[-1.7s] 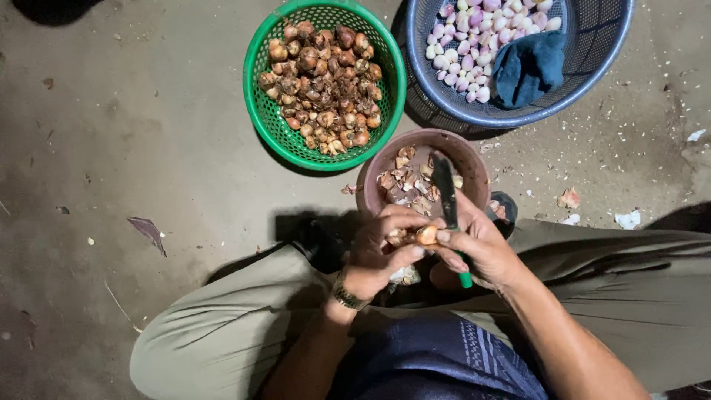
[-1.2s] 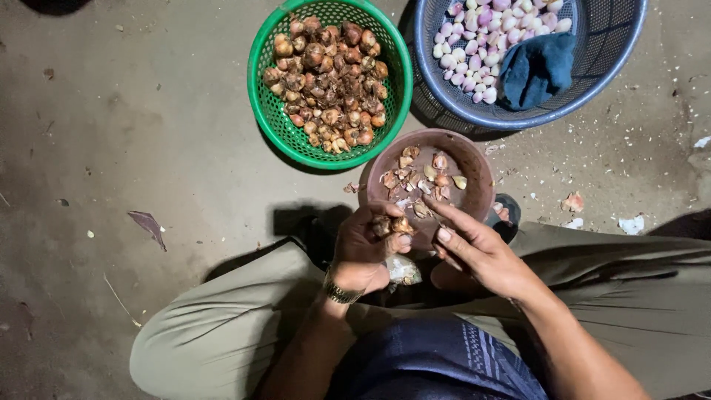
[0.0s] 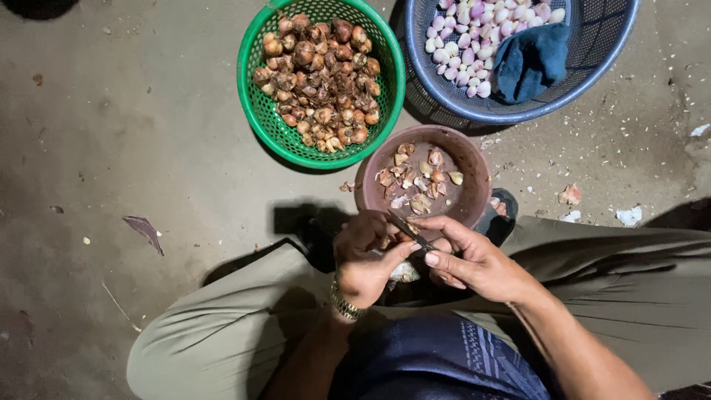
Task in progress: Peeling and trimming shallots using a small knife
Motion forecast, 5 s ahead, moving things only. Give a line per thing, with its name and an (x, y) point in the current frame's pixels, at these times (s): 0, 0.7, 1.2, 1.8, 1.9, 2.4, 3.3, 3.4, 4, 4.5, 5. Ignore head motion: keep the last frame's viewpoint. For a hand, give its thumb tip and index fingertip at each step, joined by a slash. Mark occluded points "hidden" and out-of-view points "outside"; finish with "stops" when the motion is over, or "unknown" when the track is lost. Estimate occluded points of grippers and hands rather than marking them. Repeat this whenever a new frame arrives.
small knife with green handle: (422, 242) (440, 253) (434, 248) (444, 231) (443, 243) (435, 244) (426, 242) (431, 243) (434, 251) (436, 254) (438, 242)
small round shallot: (404, 233) (409, 225) (410, 227) (406, 219) (402, 215) (403, 221) (402, 225) (405, 230) (406, 231) (405, 232) (411, 223)
left hand: (414, 239)/(392, 231) (405, 230)/(397, 219) (413, 234)/(406, 220) (409, 229)/(401, 210) (401, 223)/(392, 206) (400, 224)/(397, 211) (403, 230)/(390, 221) (416, 233)/(401, 223) (405, 231)/(396, 225) (396, 222)/(392, 219) (425, 234)/(405, 217)
right hand: (432, 256)/(412, 221) (431, 242)/(420, 220) (429, 241)/(418, 218) (441, 228)/(430, 197) (439, 238)/(421, 197) (434, 242)/(420, 215) (430, 255)/(413, 220) (429, 250)/(418, 220) (428, 249)/(415, 222) (431, 258)/(417, 223) (434, 238)/(424, 218)

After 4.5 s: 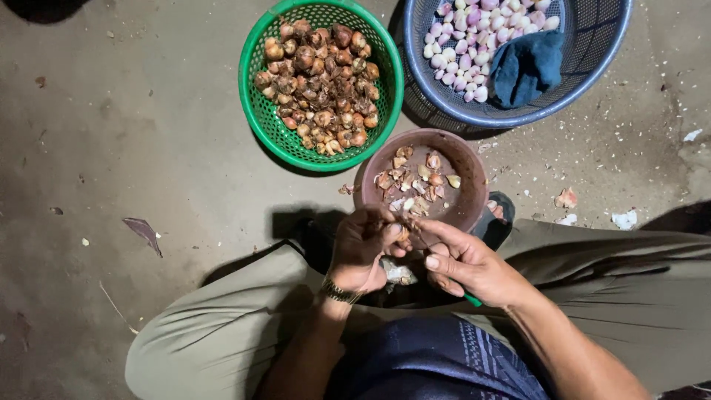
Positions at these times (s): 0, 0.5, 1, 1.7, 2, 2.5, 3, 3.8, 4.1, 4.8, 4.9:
small knife with green handle: (434, 256) (436, 244) (443, 245) (432, 248) (434, 242) (433, 248) (432, 244) (444, 231) (443, 230) (437, 228) (435, 227)
small round shallot: (403, 234) (410, 226) (401, 223) (400, 224) (401, 224) (403, 223) (401, 223) (394, 220) (422, 185) hidden hidden
larger orange-skinned shallot: (380, 234) (382, 233) (380, 231) (378, 228) (378, 228) hidden hidden hidden hidden (384, 184) (380, 200)
left hand: (395, 224)/(390, 222) (423, 236)/(404, 219) (393, 226)/(394, 208) (403, 230)/(394, 213) (396, 235)/(391, 219) (401, 229)/(394, 213) (400, 230)/(393, 218) (399, 226)/(390, 204) (420, 188)/(417, 172) (384, 188)/(386, 173) (387, 209)/(385, 189)
right hand: (429, 260)/(415, 225) (432, 240)/(422, 221) (444, 242)/(431, 214) (433, 251)/(419, 217) (434, 241)/(422, 211) (429, 252)/(413, 209) (432, 245)/(418, 214) (443, 227)/(434, 197) (439, 210)/(430, 191) (424, 231)/(416, 190) (428, 226)/(419, 190)

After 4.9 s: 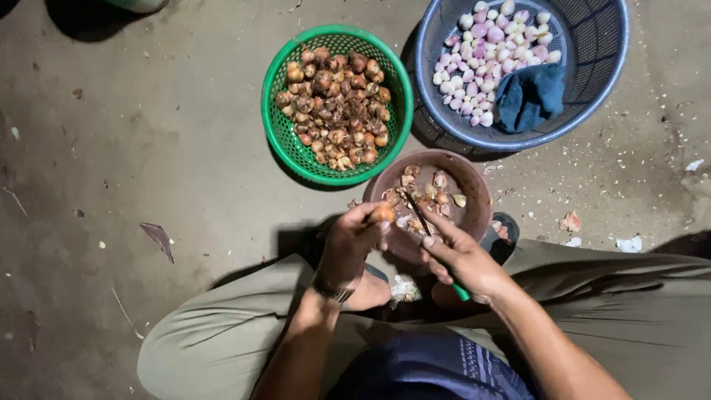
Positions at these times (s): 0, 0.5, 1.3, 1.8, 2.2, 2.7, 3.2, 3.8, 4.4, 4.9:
small knife with green handle: (434, 242) (435, 249) (425, 259) (427, 261) (428, 255) (434, 253) (448, 249) (431, 255) (434, 250) (434, 248)
larger orange-skinned shallot: (382, 214) (392, 226) (395, 231) (396, 235) (403, 241) (401, 234) (398, 235) (401, 229) stops
left hand: (388, 224)/(387, 205) (387, 234)/(386, 217) (399, 243)/(385, 231) (398, 243)/(384, 235) (406, 247)/(393, 231) (406, 243)/(397, 220) (394, 240)/(393, 218) (399, 239)/(387, 226) stops
right hand: (427, 241)/(420, 206) (438, 249)/(421, 218) (425, 269)/(409, 228) (425, 268)/(411, 236) (424, 258)/(415, 234) (430, 251)/(421, 230) (440, 234)/(435, 211) (430, 253)/(416, 215) (433, 245)/(420, 212) (432, 243)/(417, 214)

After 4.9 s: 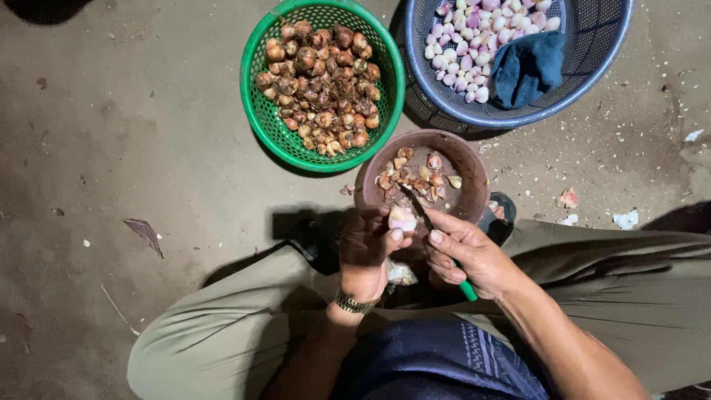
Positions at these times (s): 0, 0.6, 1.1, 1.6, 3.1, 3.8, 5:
left hand: (399, 229)/(385, 213) (398, 229)/(387, 214) (388, 225)/(380, 212) (397, 228)/(381, 225) (398, 232)/(392, 200) (391, 219)/(377, 204) (408, 238)/(397, 220)
right hand: (435, 234)/(418, 203) (434, 237)/(418, 205) (439, 246)/(420, 199) (438, 251)/(421, 208) (432, 233)/(422, 200) (423, 249)/(410, 206) (428, 236)/(425, 186)

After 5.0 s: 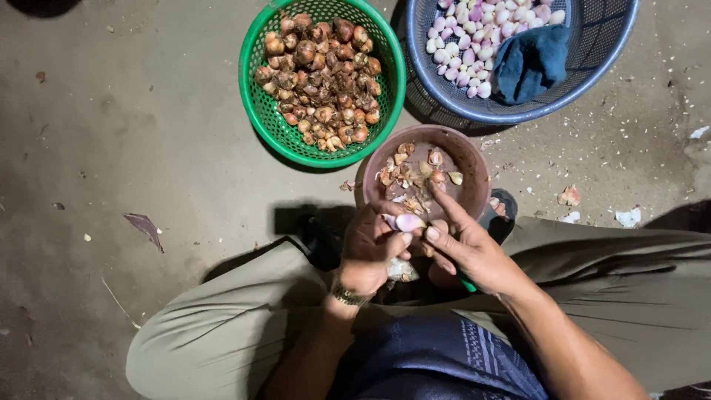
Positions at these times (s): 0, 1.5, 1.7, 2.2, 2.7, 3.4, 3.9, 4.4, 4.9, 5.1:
small knife with green handle: (442, 236) (435, 250) (441, 243) (441, 239) (485, 216) (431, 245) (434, 237) (438, 236) (435, 243) (434, 242)
larger orange-skinned shallot: (407, 222) (400, 230) (404, 222) (393, 215) (387, 215) (404, 217) stops
small pale shallot clove: (389, 220) (387, 233) (384, 223) (383, 231) (369, 223) (377, 225) stops
left hand: (409, 236)/(398, 218) (413, 235)/(400, 227) (402, 229)/(395, 217) (380, 218)/(390, 201) (388, 219)/(392, 203) (407, 229)/(401, 208) (406, 229)/(402, 210) (392, 223)/(399, 206) (408, 230)/(399, 209) (399, 228)/(397, 212)
right hand: (430, 234)/(427, 184) (430, 248)/(417, 220) (438, 242)/(427, 216) (435, 236)/(423, 199) (456, 214)/(455, 215) (433, 255)/(416, 211) (433, 239)/(417, 211) (438, 233)/(425, 205) (429, 245)/(416, 210) (430, 243)/(415, 211)

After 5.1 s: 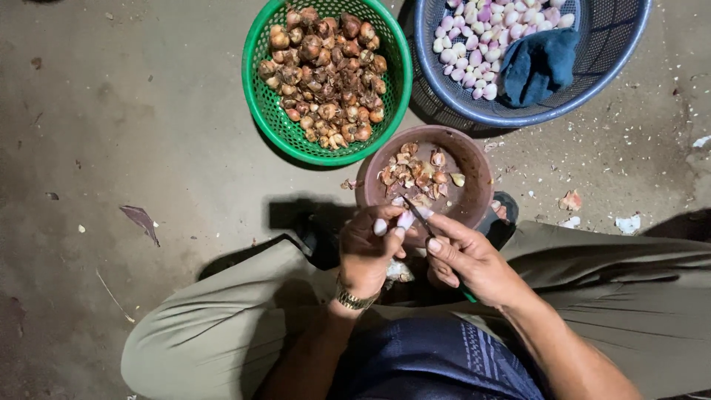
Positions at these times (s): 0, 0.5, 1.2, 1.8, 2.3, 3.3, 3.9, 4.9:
small knife with green handle: (438, 244) (443, 230) (463, 223) (438, 245) (428, 243) (452, 227) (428, 241) (438, 237)
larger orange-skinned shallot: (405, 220) (404, 216) (439, 89) hidden hidden hidden hidden hidden
small pale shallot clove: (380, 227) hidden hidden (394, 216) (396, 225) (405, 218) stops
left hand: (402, 229)/(400, 213) (393, 218)/(400, 207) (460, 85)/(457, 66) (404, 227)/(394, 209) (408, 229)/(396, 218) (398, 220)/(402, 205) (402, 222)/(397, 202) (403, 222)/(405, 201)
right hand: (433, 245)/(419, 212) (439, 225)/(432, 192) (453, 206)/(446, 219) (434, 245)/(417, 206) (431, 254)/(416, 213) (451, 223)/(442, 195) (431, 258)/(420, 211) (433, 231)/(426, 203)

